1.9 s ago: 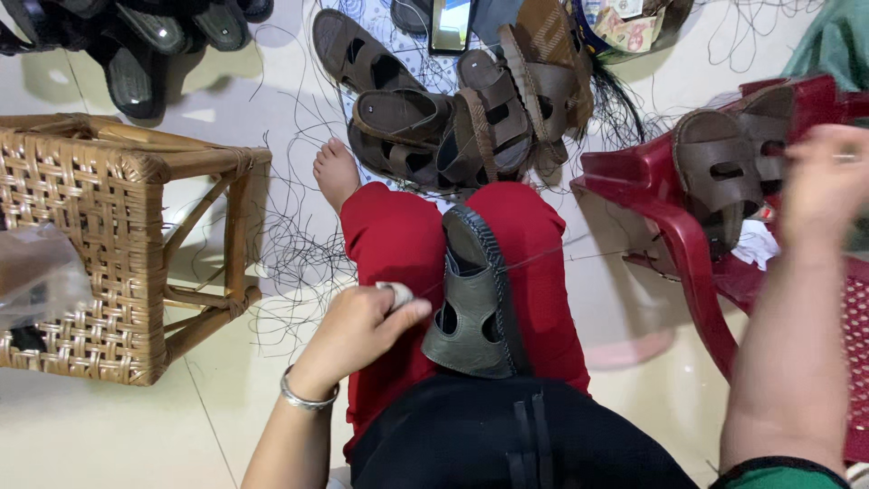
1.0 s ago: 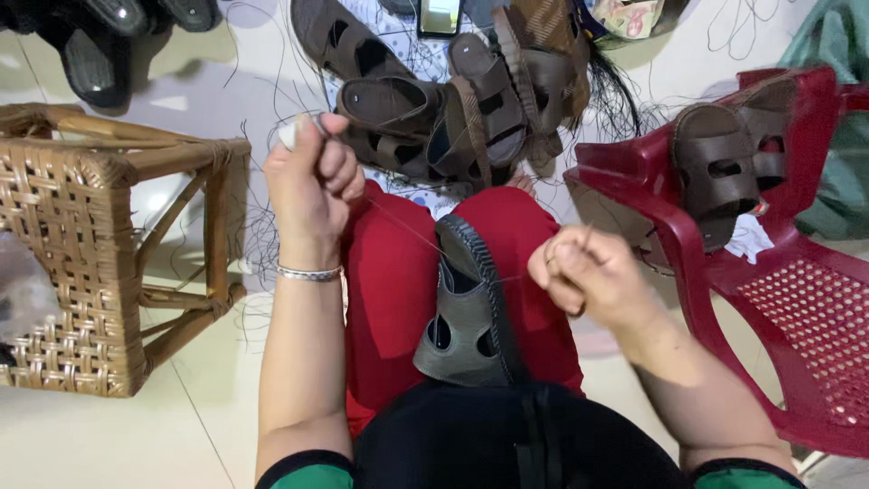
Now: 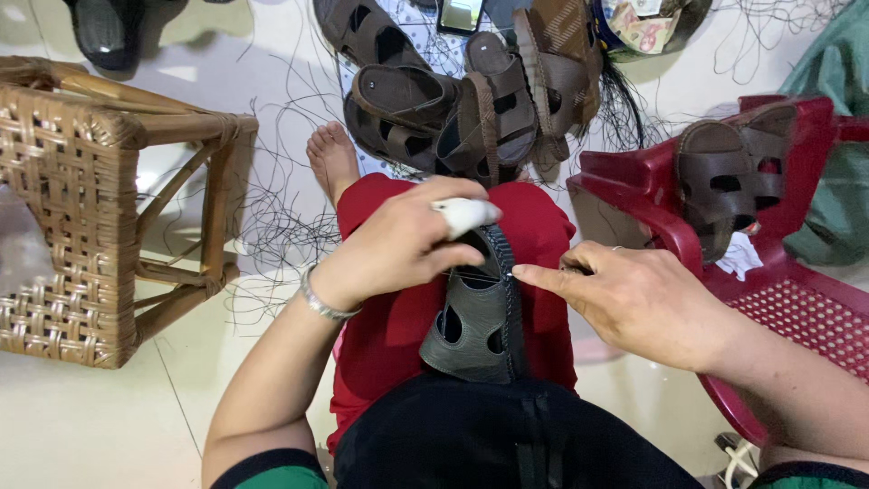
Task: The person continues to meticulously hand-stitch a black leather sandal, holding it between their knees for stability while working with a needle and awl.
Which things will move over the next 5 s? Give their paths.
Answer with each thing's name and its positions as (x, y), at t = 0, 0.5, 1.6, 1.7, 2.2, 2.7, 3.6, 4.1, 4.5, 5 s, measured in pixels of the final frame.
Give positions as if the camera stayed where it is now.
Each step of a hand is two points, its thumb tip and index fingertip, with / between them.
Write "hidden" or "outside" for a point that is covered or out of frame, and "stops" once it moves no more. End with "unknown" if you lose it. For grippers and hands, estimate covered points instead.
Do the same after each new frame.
stitching awl: (573, 269) (514, 275) (586, 267) (637, 258) (590, 309) (627, 332) hidden hidden (573, 299) (580, 279)
black stitching thread: (468, 276) (475, 267) (549, 263) (556, 262) (531, 292) (542, 302) (455, 273) (417, 260) (522, 282) (519, 265)
left hand: (483, 259)/(496, 213) (492, 250)/(483, 218) (484, 278)/(490, 242) (467, 264)/(472, 228) (453, 247)/(458, 228) (435, 266)/(429, 236) (392, 330)/(378, 270) (322, 259)/(326, 221) (470, 342)/(455, 346) (463, 265)/(418, 271)
right hand: (576, 288)/(521, 268) (518, 277)/(528, 275) (603, 293)/(530, 259) (656, 288)/(620, 227) (568, 283)/(581, 332) (588, 343)/(584, 359) (533, 273)/(525, 277) unknown

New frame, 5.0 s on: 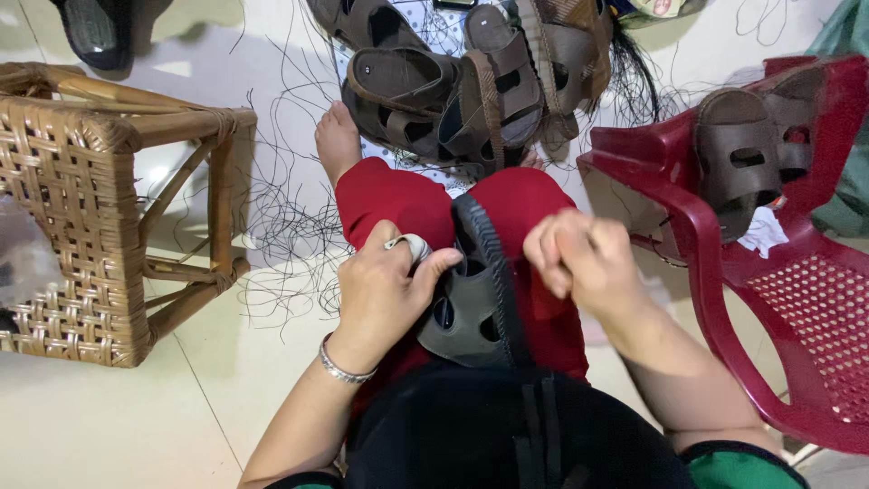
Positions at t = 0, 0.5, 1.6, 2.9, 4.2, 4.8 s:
black leather sandal: (478, 288) (478, 288) (473, 288) (483, 293) (483, 318) (483, 318)
stitching awl: (579, 274) (586, 248) (505, 247) (518, 251) hidden hidden
black stitching thread: (516, 259) hidden (440, 259) (475, 253) (475, 279) (551, 250)
left hand: (459, 260)/(414, 267) (373, 288)/(369, 255) (482, 236)/(479, 195) (464, 269)/(463, 258) (455, 261)/(442, 227) (404, 284)/(423, 281)
right hand: (563, 231)/(559, 289) (567, 276)/(552, 209) (511, 262)/(513, 239) (521, 260)/(514, 237) (526, 289)/(501, 280) (719, 146)/(737, 107)

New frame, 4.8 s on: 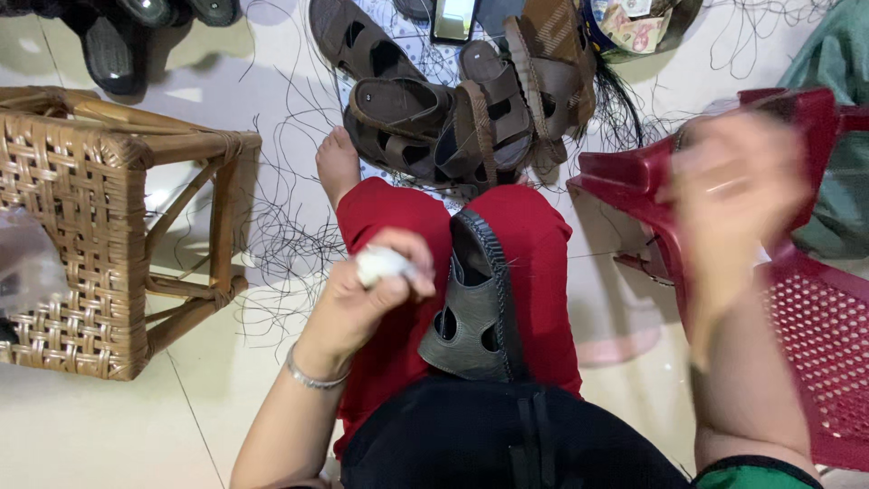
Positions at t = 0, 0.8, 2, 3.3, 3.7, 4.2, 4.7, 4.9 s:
black leather sandal: (474, 302) (474, 302) (472, 327) (468, 326) (487, 320) (494, 319) (484, 321) (493, 314)
stitching awl: hidden (558, 300) hidden (521, 303) (527, 309) (520, 299) (617, 308) (596, 309)
black stitching thread: (543, 259) hidden (372, 303) (429, 325) (456, 318) (497, 308) (541, 306) (529, 308)
left hand: (404, 286)/(422, 284) (491, 292)/(480, 256) (295, 315)/(296, 321) (497, 294)/(484, 261) (501, 331)/(466, 322) (498, 356)/(497, 345) (490, 303)/(493, 256) (508, 319)/(506, 255)
right hand: (697, 165)/(711, 130) (512, 290)/(496, 298) (484, 328)/(499, 294) (544, 325)/(517, 303) (525, 315)/(521, 299) (529, 310)/(523, 290) (620, 315)/(578, 279) (566, 304)/(551, 305)

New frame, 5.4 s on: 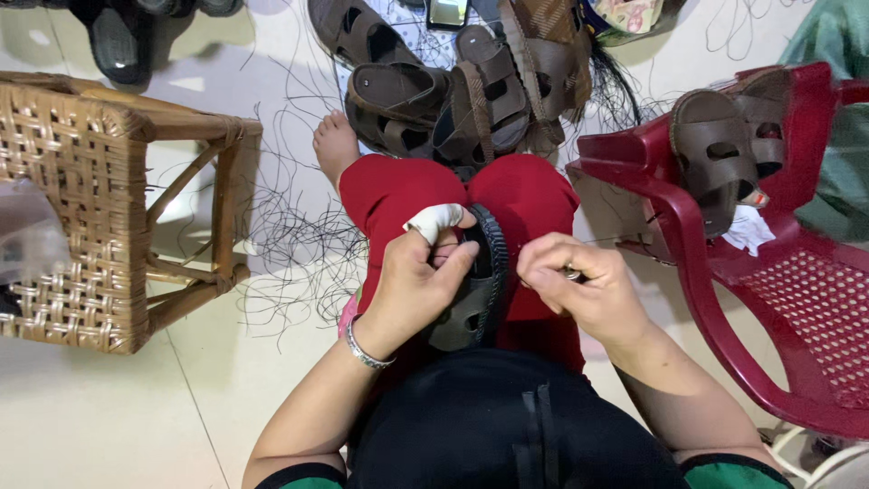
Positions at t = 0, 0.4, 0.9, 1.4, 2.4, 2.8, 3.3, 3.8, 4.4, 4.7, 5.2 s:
black leather sandal: (477, 283) (472, 286) (469, 281) (469, 281) (469, 281) (469, 281) (471, 288) (484, 257) (488, 277) (473, 277) (471, 280)
stitching awl: (573, 274) (563, 290) (519, 313) (545, 295) (599, 258) (564, 262) (505, 253) (509, 259) (509, 253) (631, 253) (572, 285)
black stitching thread: (513, 272) (510, 275) (520, 267) (531, 259) (404, 257) (479, 267) (439, 265) (397, 263) (495, 259) (549, 257) (505, 271)
left hand: (473, 248)/(468, 222) (459, 240)/(456, 221) (484, 299)/(476, 269) (402, 271)/(441, 264) (231, 227)/(238, 248) (484, 286)/(448, 203) (506, 285)/(479, 207) (505, 307)/(481, 314) (487, 273)/(486, 247) (477, 254)/(476, 198) (451, 257)/(439, 229)
right hand: (535, 274)/(538, 289) (522, 283)/(526, 305) (496, 297)/(488, 284) (613, 227)/(616, 193) (591, 273)/(571, 219) (556, 283)/(514, 259) (516, 264)/(523, 253) (522, 264)/(510, 245) (524, 266)/(511, 248) (598, 276)/(568, 231) (536, 295)/(517, 294)

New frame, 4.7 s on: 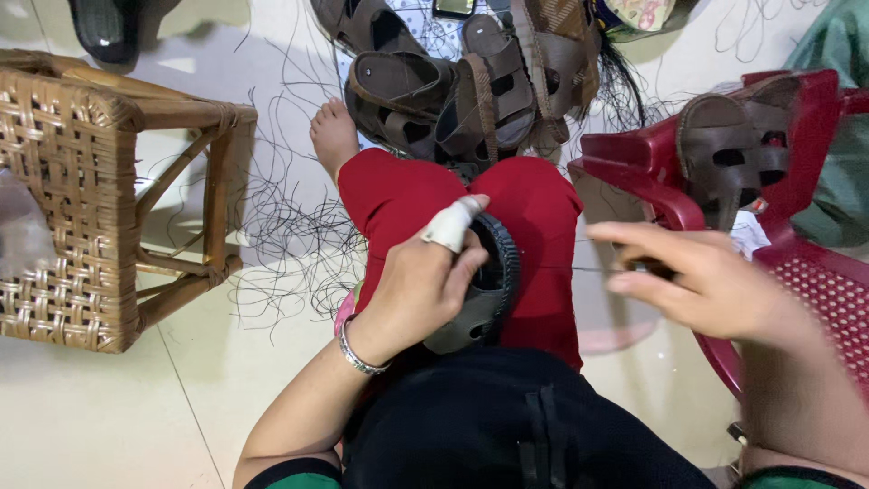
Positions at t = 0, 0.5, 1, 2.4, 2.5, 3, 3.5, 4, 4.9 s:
black leather sandal: (483, 285) (481, 287) (481, 287) (481, 287) (481, 287) (491, 284) (498, 277) (504, 286) (480, 282)
stitching awl: (646, 266) (587, 299) hidden (590, 259) (577, 259) (576, 265) (525, 260) (585, 255) hidden
black stitching thread: (563, 268) (520, 285) (563, 248) (415, 259) (416, 263) hidden hidden hidden (495, 297)
left hand: (487, 261)/(489, 203) (463, 268)/(452, 237) (438, 313)/(394, 325) (229, 227)/(195, 224) (284, 216)/(257, 175) (521, 281)/(503, 218) (498, 294)/(494, 298) (508, 273)/(512, 217) (491, 314)/(483, 242)
right hand: (611, 288)/(581, 240) (549, 308)/(529, 305) outside/(844, 159) (578, 292)/(542, 250) (565, 284)/(530, 258) (601, 276)/(533, 250) (534, 273)/(527, 241) (573, 300)/(544, 256) (512, 295)/(506, 286)

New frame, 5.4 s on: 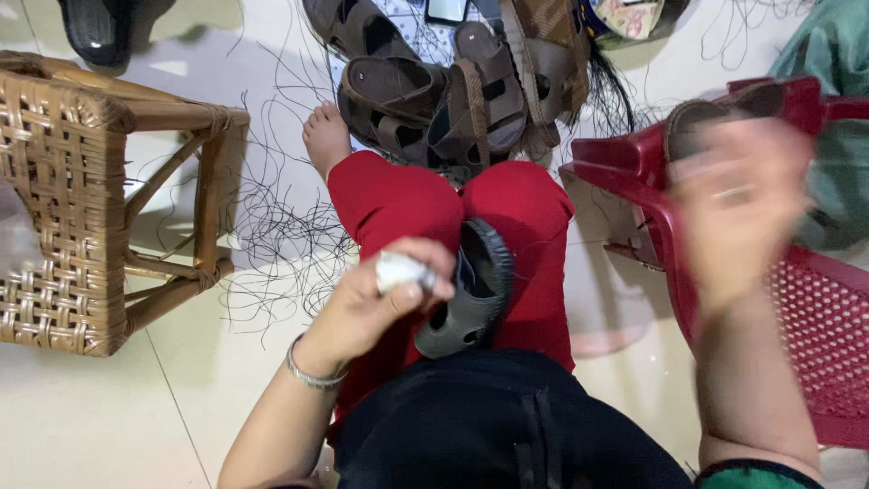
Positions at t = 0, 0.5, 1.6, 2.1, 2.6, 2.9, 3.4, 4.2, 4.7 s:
black leather sandal: (471, 291) (471, 291) (481, 291) (478, 297) (485, 304) (483, 296) (472, 294) stops
stitching awl: hidden (571, 278) (573, 256) (506, 258) (512, 258) (512, 255) (572, 246) (579, 245) hidden
black stitching thread: (543, 247) (414, 232) hidden hidden hidden hidden (530, 249) (518, 249) hidden
left hand: (421, 294)/(444, 295) (268, 143)/(320, 151) (510, 296)/(481, 221) (510, 289)/(481, 225) (487, 298)/(493, 295) (478, 281)/(484, 252) (458, 258)/(465, 225) (486, 261)/(485, 220) (473, 243)/(479, 214)
right hand: (701, 171)/(715, 140) (570, 207)/(560, 258) (589, 269)/(523, 252) (525, 263)/(521, 249) (528, 272)/(511, 241) (518, 268)/(506, 240) (596, 258)/(546, 237) (543, 234)/(528, 253) (543, 257)/(556, 289)

